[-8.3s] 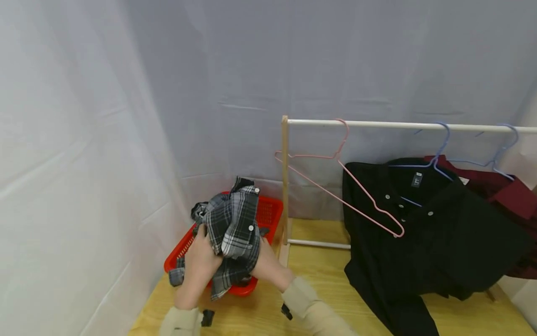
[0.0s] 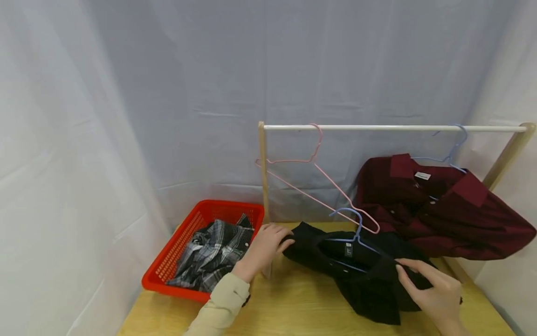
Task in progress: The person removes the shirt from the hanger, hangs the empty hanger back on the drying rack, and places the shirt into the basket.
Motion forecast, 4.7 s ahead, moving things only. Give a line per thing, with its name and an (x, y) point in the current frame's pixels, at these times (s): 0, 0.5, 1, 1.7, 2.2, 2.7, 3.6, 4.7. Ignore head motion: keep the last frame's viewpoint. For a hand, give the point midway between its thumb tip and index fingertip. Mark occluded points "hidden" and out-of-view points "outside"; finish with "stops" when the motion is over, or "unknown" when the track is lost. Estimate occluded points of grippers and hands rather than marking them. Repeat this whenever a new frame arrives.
black button shirt: (368, 275) (353, 276) (336, 277) (308, 278) (309, 276) (309, 278) (309, 279) (303, 277)
blue wire hanger: (356, 239) (356, 226) (344, 222) (304, 218) (311, 213) (304, 218) (302, 219) (287, 224)
left hand: (286, 235) (279, 239) (263, 240) (225, 243) (217, 247) (232, 252) (255, 239) (259, 235)
right hand: (387, 262) (384, 251) (370, 246) (356, 251) (363, 247) (359, 245) (357, 244) (372, 234)

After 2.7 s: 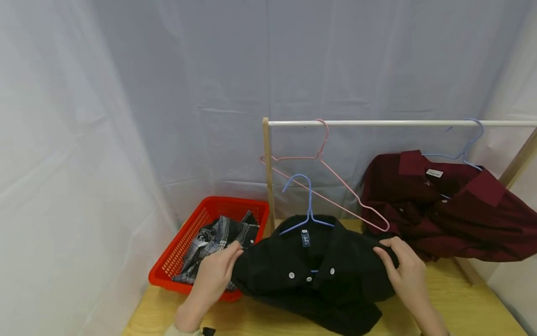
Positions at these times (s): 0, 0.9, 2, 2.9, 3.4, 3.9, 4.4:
black button shirt: (315, 277) (314, 279) (308, 277) (308, 280) (306, 277) (304, 276) (300, 277)
blue wire hanger: (310, 217) (307, 218) (292, 222) (300, 226) (299, 226) (292, 220) (274, 227)
left hand: (237, 250) (259, 237) (263, 233) (263, 236) (257, 233) (253, 230) (259, 235)
right hand: (366, 244) (364, 244) (380, 233) (372, 240) (376, 236) (371, 233) (366, 238)

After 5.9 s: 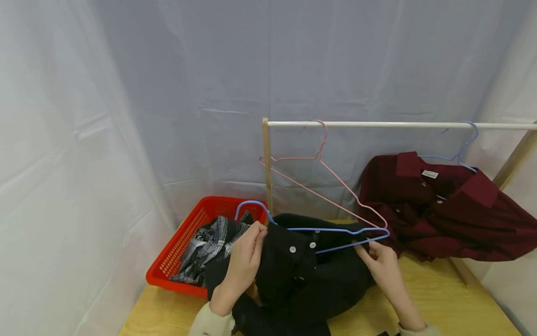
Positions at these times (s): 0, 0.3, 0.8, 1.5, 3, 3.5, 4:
blue wire hanger: (275, 224) (273, 218) (274, 222) (290, 230) (441, 197) (455, 185) (469, 174)
left hand: (261, 232) (260, 231) (258, 234) (273, 244) (239, 242) (244, 246) (246, 250)
right hand: (347, 247) (351, 238) (356, 236) (329, 246) (483, 232) unknown

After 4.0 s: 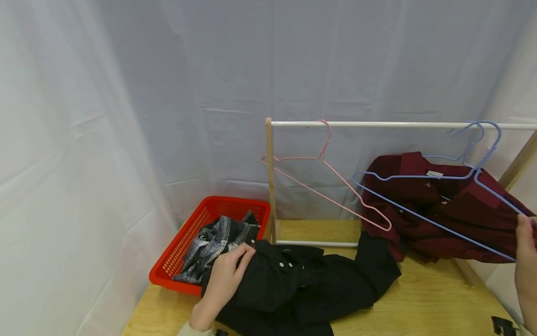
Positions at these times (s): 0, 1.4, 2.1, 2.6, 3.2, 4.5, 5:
black button shirt: (298, 288) (299, 289) (301, 293) (306, 292) (303, 291) (298, 292) (295, 276)
blue wire hanger: (475, 175) (391, 160) stops
left hand: (249, 250) (255, 256) (262, 259) (280, 281) (287, 308) (282, 292) (283, 273)
right hand: (503, 216) (418, 193) (358, 230) (337, 260) (320, 279) (302, 280) (293, 267)

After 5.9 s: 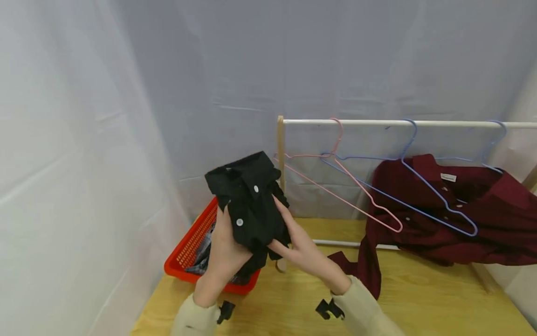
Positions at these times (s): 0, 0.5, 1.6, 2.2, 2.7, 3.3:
black button shirt: (249, 209) (231, 186) (237, 229) (236, 226) (240, 224) (230, 223)
left hand: (246, 212) (222, 183) (229, 231) (245, 244) (240, 226) (259, 223)
right hand: (262, 215) (243, 194) (243, 228) (246, 229) (256, 225) (289, 228)

